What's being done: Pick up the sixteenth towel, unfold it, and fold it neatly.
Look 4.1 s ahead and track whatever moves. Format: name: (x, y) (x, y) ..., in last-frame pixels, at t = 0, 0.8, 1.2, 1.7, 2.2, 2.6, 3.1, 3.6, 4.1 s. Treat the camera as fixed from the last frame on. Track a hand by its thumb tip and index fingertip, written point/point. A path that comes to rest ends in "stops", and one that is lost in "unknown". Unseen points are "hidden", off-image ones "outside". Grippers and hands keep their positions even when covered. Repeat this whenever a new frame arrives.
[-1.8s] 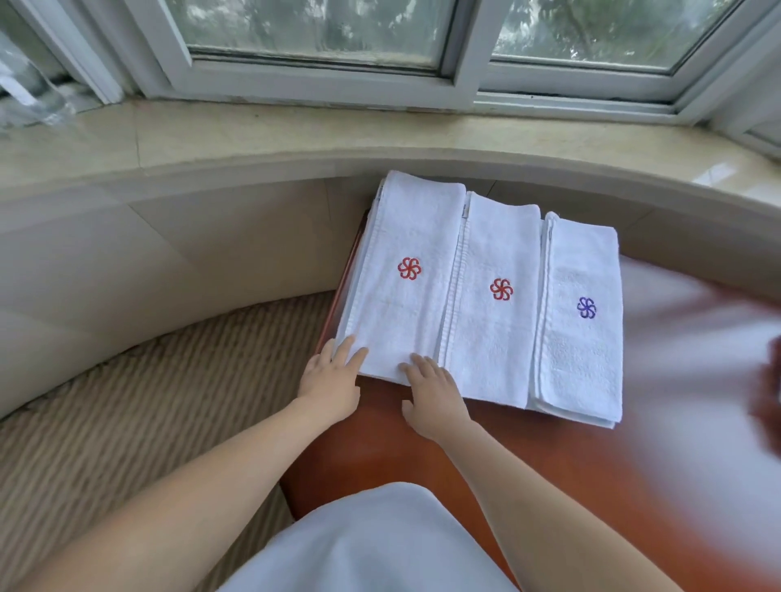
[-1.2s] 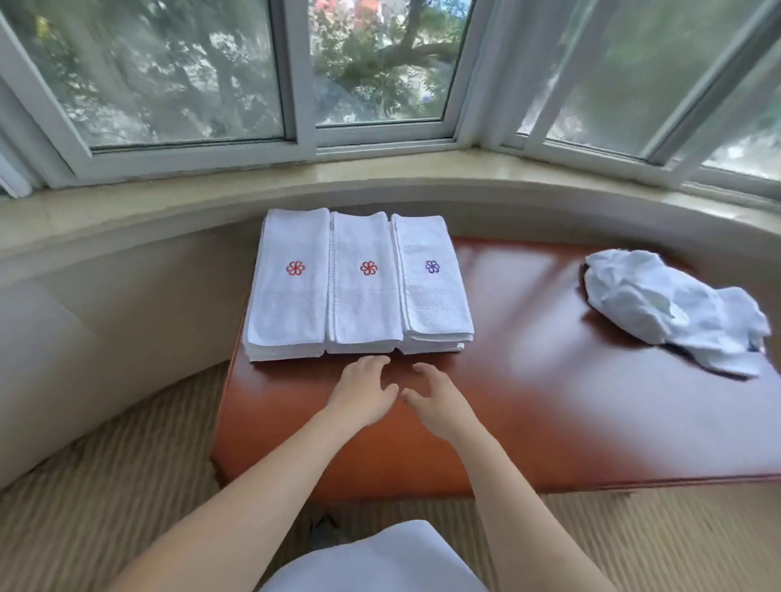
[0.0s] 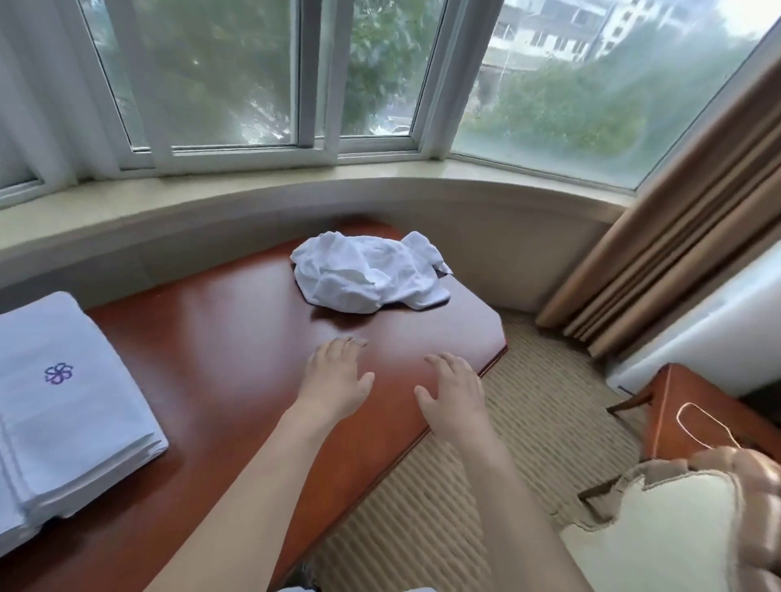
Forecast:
white towel with red flower: (338, 269) (338, 269) (338, 269) (338, 269) (336, 263) (339, 283) (367, 377) (361, 386) (358, 372)
left hand: (370, 370)/(360, 337) (280, 332)/(265, 317) (325, 303)/(309, 294) (370, 263)/(361, 258) (350, 253)/(348, 255) (352, 305)/(352, 299) (396, 427)/(398, 431) (358, 397)/(330, 404) (340, 379)/(340, 386)
right hand: (418, 386)/(429, 353) (329, 310)/(326, 290) (372, 285)/(362, 271) (385, 278)/(370, 269) (377, 280)/(362, 270) (383, 302)/(381, 314) (432, 409)/(435, 414) (387, 370)/(385, 366) (365, 319)/(363, 320)

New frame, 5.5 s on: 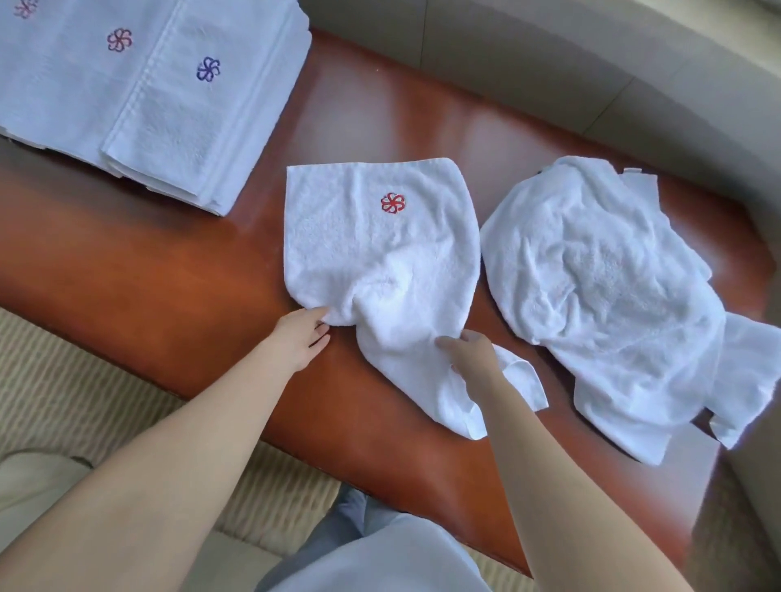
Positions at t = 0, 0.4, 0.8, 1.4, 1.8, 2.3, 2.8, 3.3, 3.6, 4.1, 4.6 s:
white towel with red flower: (397, 269) (372, 301) (369, 348) (380, 322) (370, 306) (333, 315) (318, 506) (350, 394) (362, 348) (363, 337) (365, 339)
left hand: (334, 311)/(330, 310) (280, 302)/(290, 287) (258, 302)/(271, 295) (193, 245)/(200, 237) (146, 202)/(138, 197) (77, 246)/(81, 203) (104, 437)/(89, 451) (241, 342)/(243, 300) (262, 406)/(252, 375) (256, 404)/(249, 402) (259, 422)/(252, 427)
right hand: (441, 343)/(446, 350) (486, 329)/(490, 338) (487, 333)/(499, 340) (561, 286)/(562, 278) (601, 256)/(634, 225) (650, 289)/(641, 238) (584, 476)/(580, 466) (476, 379)/(493, 341) (454, 438)/(462, 411) (463, 425)/(469, 414) (473, 429)/(474, 428)

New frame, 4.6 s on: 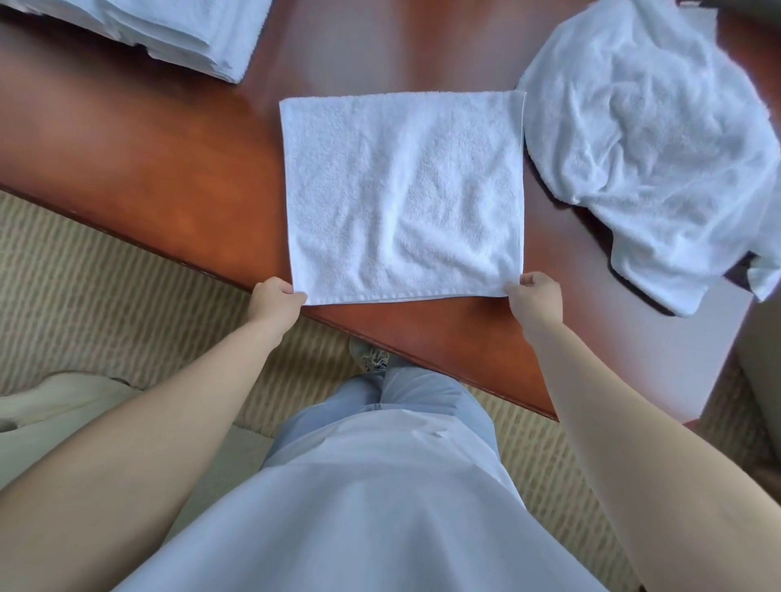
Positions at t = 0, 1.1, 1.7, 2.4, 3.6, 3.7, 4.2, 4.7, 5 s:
white towel with red flower: (404, 198) (402, 215) outside (405, 246) (407, 208) stops
left hand: (300, 294)/(294, 297) (269, 263)/(276, 266) outside (292, 338)/(292, 325) (298, 134)/(295, 124) (325, 142)/(315, 117) (378, 198)/(381, 164) (367, 189)/(361, 152) (440, 184)/(431, 165)
right hand: (512, 289)/(512, 289) (536, 278)/(528, 277) outside (517, 358)/(510, 349) (532, 170)/(530, 176) (517, 166)/(530, 149) (447, 207)/(448, 176) (478, 212)/(487, 177) (510, 232)/(503, 230)

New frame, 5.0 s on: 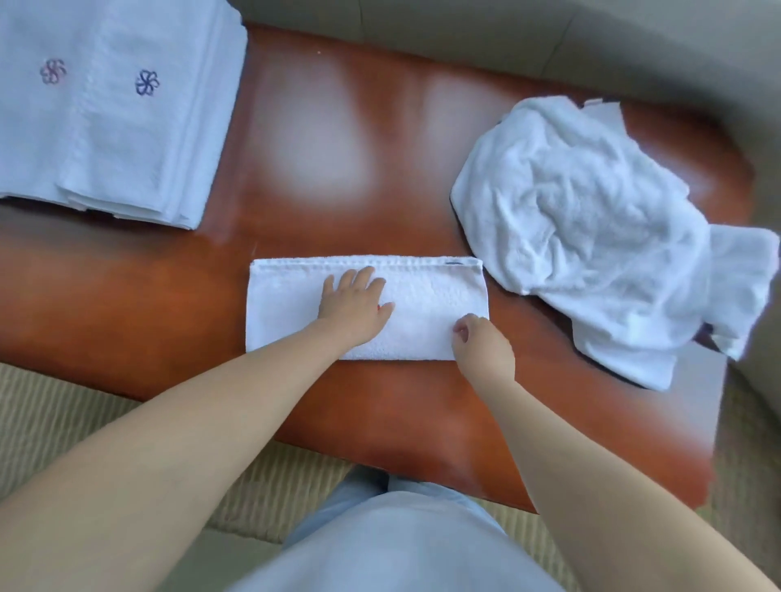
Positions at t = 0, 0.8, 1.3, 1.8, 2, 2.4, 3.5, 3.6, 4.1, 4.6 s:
white towel with red flower: (378, 308) (371, 318) (260, 302) outside outside outside (114, 80) (152, 94) stops
left hand: (388, 300)/(379, 279) (443, 275)/(452, 273) (184, 253)/(172, 249) outside outside outside outside (70, 20)/outside (102, 72)/(108, 32) (59, 212)/(73, 174)
right hand: (465, 334)/(459, 331) (474, 338)/(477, 330) (319, 296)/(286, 277) outside outside outside outside (103, 25)/outside (146, 75)/(152, 41) (110, 220)/(117, 181)

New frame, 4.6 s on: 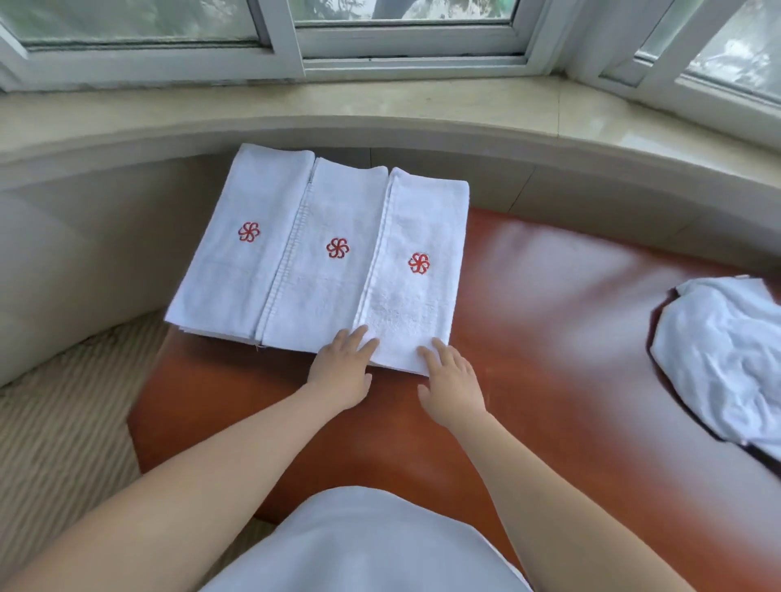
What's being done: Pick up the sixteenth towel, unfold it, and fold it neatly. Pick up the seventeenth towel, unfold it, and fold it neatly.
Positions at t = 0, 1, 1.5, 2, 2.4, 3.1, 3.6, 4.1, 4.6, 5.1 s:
white towel with red flower: (726, 360) (726, 360) (726, 360) (726, 360) (726, 360) (704, 368) (697, 358) (666, 399) (573, 462) (574, 469)
left hand: (369, 372)/(374, 336) (458, 514)/(443, 458) outside/(509, 589) outside/(721, 587) outside outside outside (730, 437)/(724, 440) (571, 552)/(550, 537) (628, 544)/(620, 556)
right hand: (423, 383)/(423, 346) (508, 505)/(511, 451) outside outside outside outside outside outside/(771, 509) outside (638, 589)/(652, 590)

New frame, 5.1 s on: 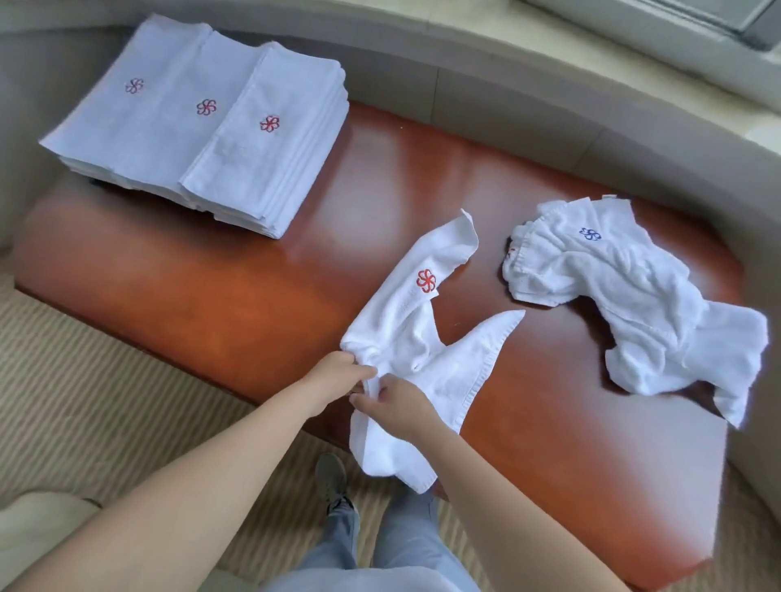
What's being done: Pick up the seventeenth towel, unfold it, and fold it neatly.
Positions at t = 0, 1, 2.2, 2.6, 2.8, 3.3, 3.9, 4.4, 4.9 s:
white towel with red flower: (409, 354) (498, 324) (449, 304) (424, 356) (426, 358) (446, 246) (433, 304) (444, 239) (430, 350)
left hand: (373, 369)/(363, 378) (458, 321)/(441, 309) (377, 305)/(371, 311) (354, 349)/(354, 352) (346, 353)/(347, 353) (272, 219)/(277, 211) (279, 267)/(288, 243) (295, 244)/(289, 240) (273, 242)/(267, 229)
right hand: (356, 394)/(377, 404) (602, 345)/(593, 345) (575, 354)/(573, 351) (542, 411)/(513, 387) (512, 371)/(513, 376) (634, 195)/(638, 195) (598, 248)/(584, 228) (624, 207)/(620, 203) (624, 206)/(620, 191)

